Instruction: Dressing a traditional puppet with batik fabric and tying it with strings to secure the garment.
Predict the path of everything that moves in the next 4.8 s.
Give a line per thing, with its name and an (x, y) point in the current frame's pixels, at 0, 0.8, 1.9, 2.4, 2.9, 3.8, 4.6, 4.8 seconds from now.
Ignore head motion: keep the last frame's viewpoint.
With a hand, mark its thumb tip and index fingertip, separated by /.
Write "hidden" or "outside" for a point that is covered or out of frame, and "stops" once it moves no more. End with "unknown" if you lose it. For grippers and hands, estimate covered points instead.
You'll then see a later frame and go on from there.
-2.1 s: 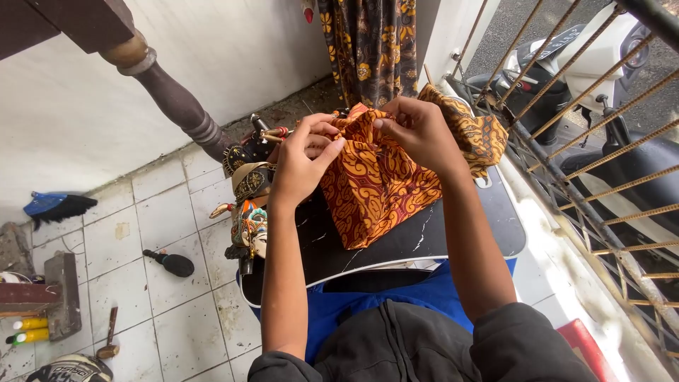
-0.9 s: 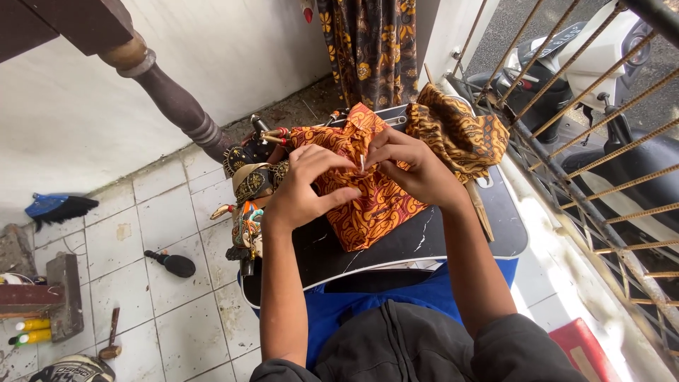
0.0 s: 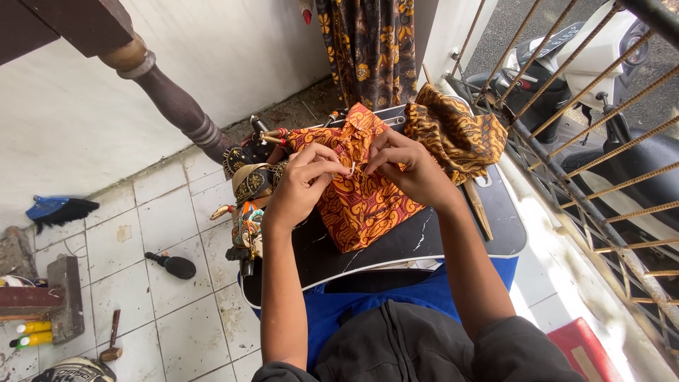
red and orange batik garment: (368, 191) (358, 190) (351, 184) stops
brown and gold batik cloth: (456, 133) (456, 133) (524, 105) (515, 105) (506, 112) (442, 197) (427, 155) (446, 134)
left hand: (337, 172)/(346, 175) (302, 159)/(309, 159) (467, 119)/(465, 110) (473, 122)/(472, 107) (462, 125)/(461, 113) (375, 162)/(373, 152) (365, 119)/(367, 123) (355, 105)/(363, 103)
right hand: (375, 166)/(365, 173) (353, 159)/(350, 155) (491, 132)/(506, 115) (484, 138)/(506, 123) (495, 136)/(497, 136) (402, 242)/(389, 232) (411, 179)/(441, 130) (426, 150)/(476, 103)

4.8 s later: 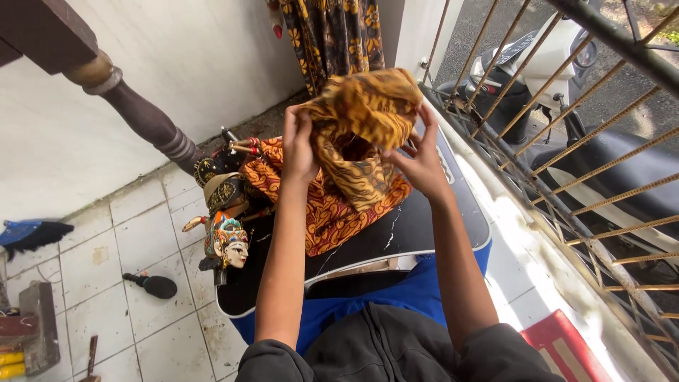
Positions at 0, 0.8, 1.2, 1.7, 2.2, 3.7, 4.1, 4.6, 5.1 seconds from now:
brown and gold batik cloth: (363, 129) (312, 167) (317, 160) (350, 169) (342, 181) (351, 188) (350, 184) stops
left hand: (307, 111)/(316, 109) (266, 139)/(262, 134) (272, 149)/(257, 116) (315, 168)/(314, 157) (349, 169)/(357, 143) (364, 176)/(361, 172) (346, 168)/(342, 162) (319, 160)/(313, 153) (350, 168)/(351, 162)
right hand: (377, 151)/(422, 105) (367, 187)/(366, 176) (372, 166)/(368, 162) (388, 153)/(385, 152) (363, 156)/(357, 151) (368, 174)/(369, 172) (370, 174)/(364, 163) (368, 170)/(367, 175) (363, 168)/(364, 174)

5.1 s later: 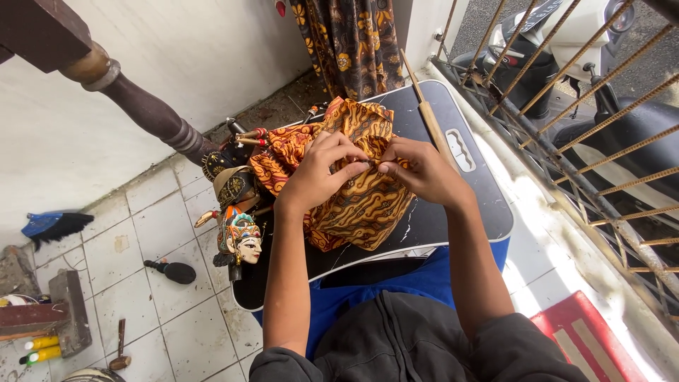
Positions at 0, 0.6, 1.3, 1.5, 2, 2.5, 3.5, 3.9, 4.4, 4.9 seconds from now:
left hand: (366, 166)/(367, 158) (336, 150)/(337, 148) (364, 160)/(364, 156) (358, 161)/(357, 154) (351, 163)/(351, 157) (363, 166)/(363, 161) (364, 169)/(362, 159) (352, 160)/(356, 158) (357, 162)/(358, 157) (360, 159)/(361, 160)
right hand: (380, 165)/(381, 171) (382, 164)/(379, 167) (376, 165)/(373, 167) (381, 161)/(378, 163) (372, 165)/(367, 166) (372, 163)/(372, 171) (379, 158)/(377, 165) (388, 159)/(381, 153) (391, 163)/(386, 164) (382, 161)/(382, 168)

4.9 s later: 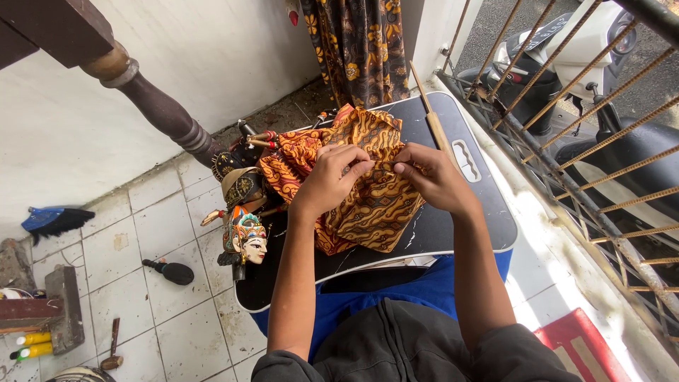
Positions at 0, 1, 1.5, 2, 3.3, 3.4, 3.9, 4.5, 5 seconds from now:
left hand: (373, 163)/(374, 164) (355, 152)/(357, 160) (383, 175)/(384, 162) (375, 160)/(376, 161) (388, 166)/(388, 161) (391, 164)/(391, 161) (384, 165)/(381, 162) (379, 170)/(376, 144) (366, 166)/(368, 143)

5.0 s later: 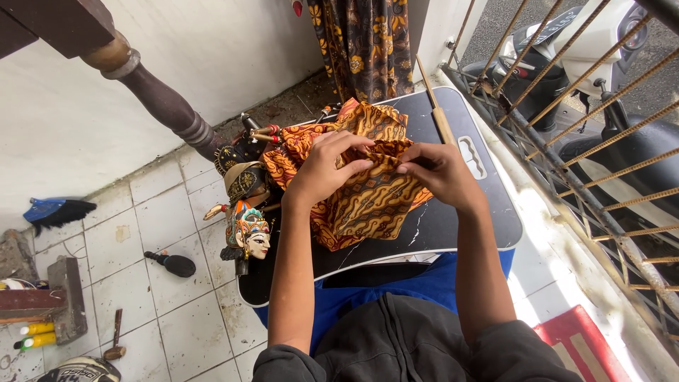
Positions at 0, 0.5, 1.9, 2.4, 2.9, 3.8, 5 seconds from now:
brown and gold batik cloth: (373, 180) (398, 165) (420, 166) (416, 173) (416, 181) (417, 188) (436, 149)
left hand: (372, 164)/(374, 140) (373, 156)/(373, 121) (415, 144)/(418, 117) (407, 149)/(412, 134) (413, 158)/(412, 158) (411, 156)/(412, 155) (419, 113)/(425, 108)
right hand: (397, 167)/(397, 165) (439, 114)/(434, 112) (425, 125)/(426, 116) (421, 144)/(420, 137) (422, 149)/(422, 143) (419, 156)/(413, 154) (494, 83)/(485, 86)

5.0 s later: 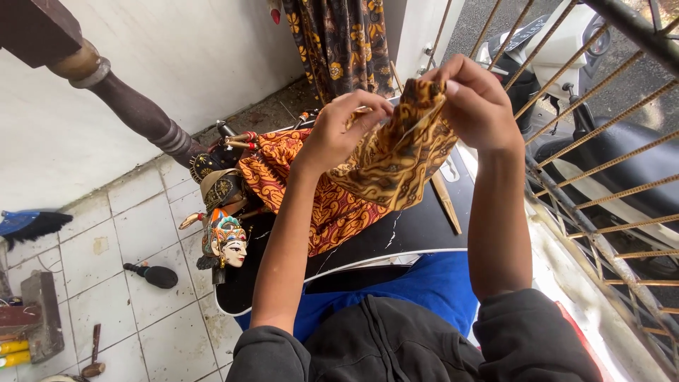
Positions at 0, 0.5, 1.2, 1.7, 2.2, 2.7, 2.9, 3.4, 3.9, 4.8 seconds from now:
brown and gold batik cloth: (398, 151) (391, 155) (383, 146) (385, 169) (381, 172) (376, 177) (375, 176) (377, 175) (377, 173) (385, 173)
left hand: (381, 116)/(387, 112) (378, 113)/(373, 120) (370, 132)/(364, 123) (362, 146)/(361, 113) (361, 151)/(360, 158) (363, 161)/(363, 150) (356, 157)/(356, 154) (357, 161)/(351, 156) (352, 158)/(350, 160) (364, 169)/(362, 151)
right hand: (447, 87)/(439, 90) (432, 93)/(424, 92) (416, 97)/(417, 92) (400, 124)/(387, 108) (389, 144)/(393, 131) (382, 150)/(383, 137) (383, 147)/(392, 136) (390, 141)/(384, 134) (398, 141)/(395, 134) (412, 134)/(415, 129)

